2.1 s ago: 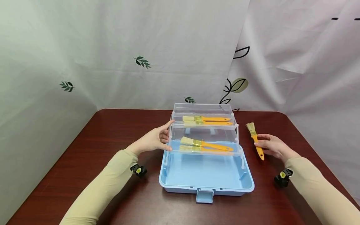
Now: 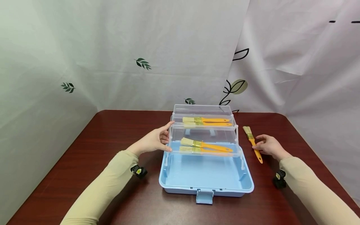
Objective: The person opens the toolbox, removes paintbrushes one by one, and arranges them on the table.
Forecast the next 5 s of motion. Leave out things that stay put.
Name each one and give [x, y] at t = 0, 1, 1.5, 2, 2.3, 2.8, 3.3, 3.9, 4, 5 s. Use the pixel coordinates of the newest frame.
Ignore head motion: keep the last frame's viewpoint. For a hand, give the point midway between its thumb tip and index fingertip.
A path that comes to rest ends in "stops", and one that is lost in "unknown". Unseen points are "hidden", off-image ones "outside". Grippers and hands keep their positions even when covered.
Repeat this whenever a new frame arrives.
right hand: [255, 145] [252, 137] [248, 134] [247, 123] [242, 119] [231, 112] [219, 114] [209, 121] [209, 121] [210, 124]

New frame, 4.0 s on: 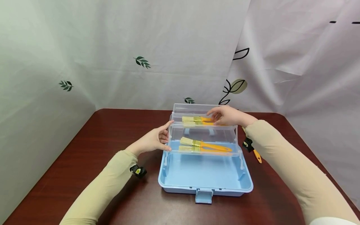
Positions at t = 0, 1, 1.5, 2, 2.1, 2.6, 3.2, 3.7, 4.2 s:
paintbrush with orange handle: [206, 124] [206, 124] [207, 123] [207, 123] [207, 123] [206, 122] [206, 117] [206, 107] [210, 104]
right hand: [209, 121] [209, 123] [209, 124] [209, 123] [208, 123] [208, 122] [206, 118] [207, 109] [211, 106]

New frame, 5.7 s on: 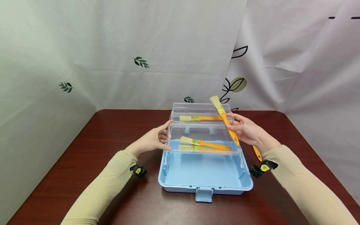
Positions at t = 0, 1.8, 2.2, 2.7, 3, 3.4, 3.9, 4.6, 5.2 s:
paintbrush with orange handle: [225, 119] [264, 132] [265, 136] [263, 139] [262, 139] [261, 139] stops
right hand: [224, 121] [264, 133] [264, 137] [264, 139] [263, 140] [261, 142] [261, 143] [262, 143] [265, 142]

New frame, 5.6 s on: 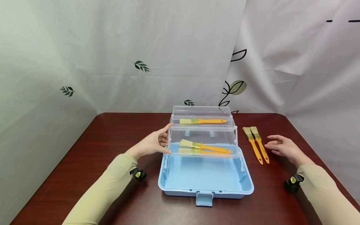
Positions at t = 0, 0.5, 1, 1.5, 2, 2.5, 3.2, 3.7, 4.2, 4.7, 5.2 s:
right hand: [266, 142] [256, 138] [248, 130] [232, 123] [223, 117] [212, 119] [208, 121] [208, 121] [206, 122] stops

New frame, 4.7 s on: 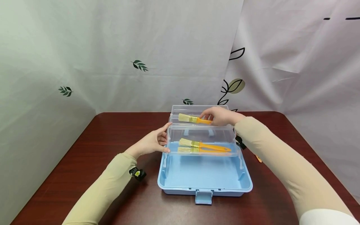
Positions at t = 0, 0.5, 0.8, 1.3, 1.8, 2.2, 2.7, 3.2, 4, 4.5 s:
paintbrush with orange handle: [202, 121] [201, 121] [201, 121] [200, 117] [200, 109] [200, 104] [203, 108] [209, 115] [217, 125] [225, 132]
right hand: [203, 122] [203, 123] [203, 123] [202, 120] [200, 112] [199, 107] [203, 111] [209, 117] [217, 129] [224, 137]

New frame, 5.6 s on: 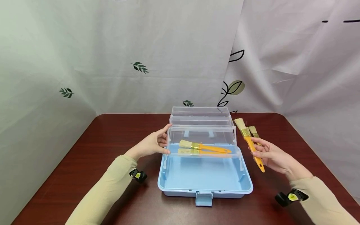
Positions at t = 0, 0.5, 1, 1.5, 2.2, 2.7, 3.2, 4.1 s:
paintbrush with orange handle: [250, 144] [258, 142] [265, 140] [270, 138] [267, 142] stops

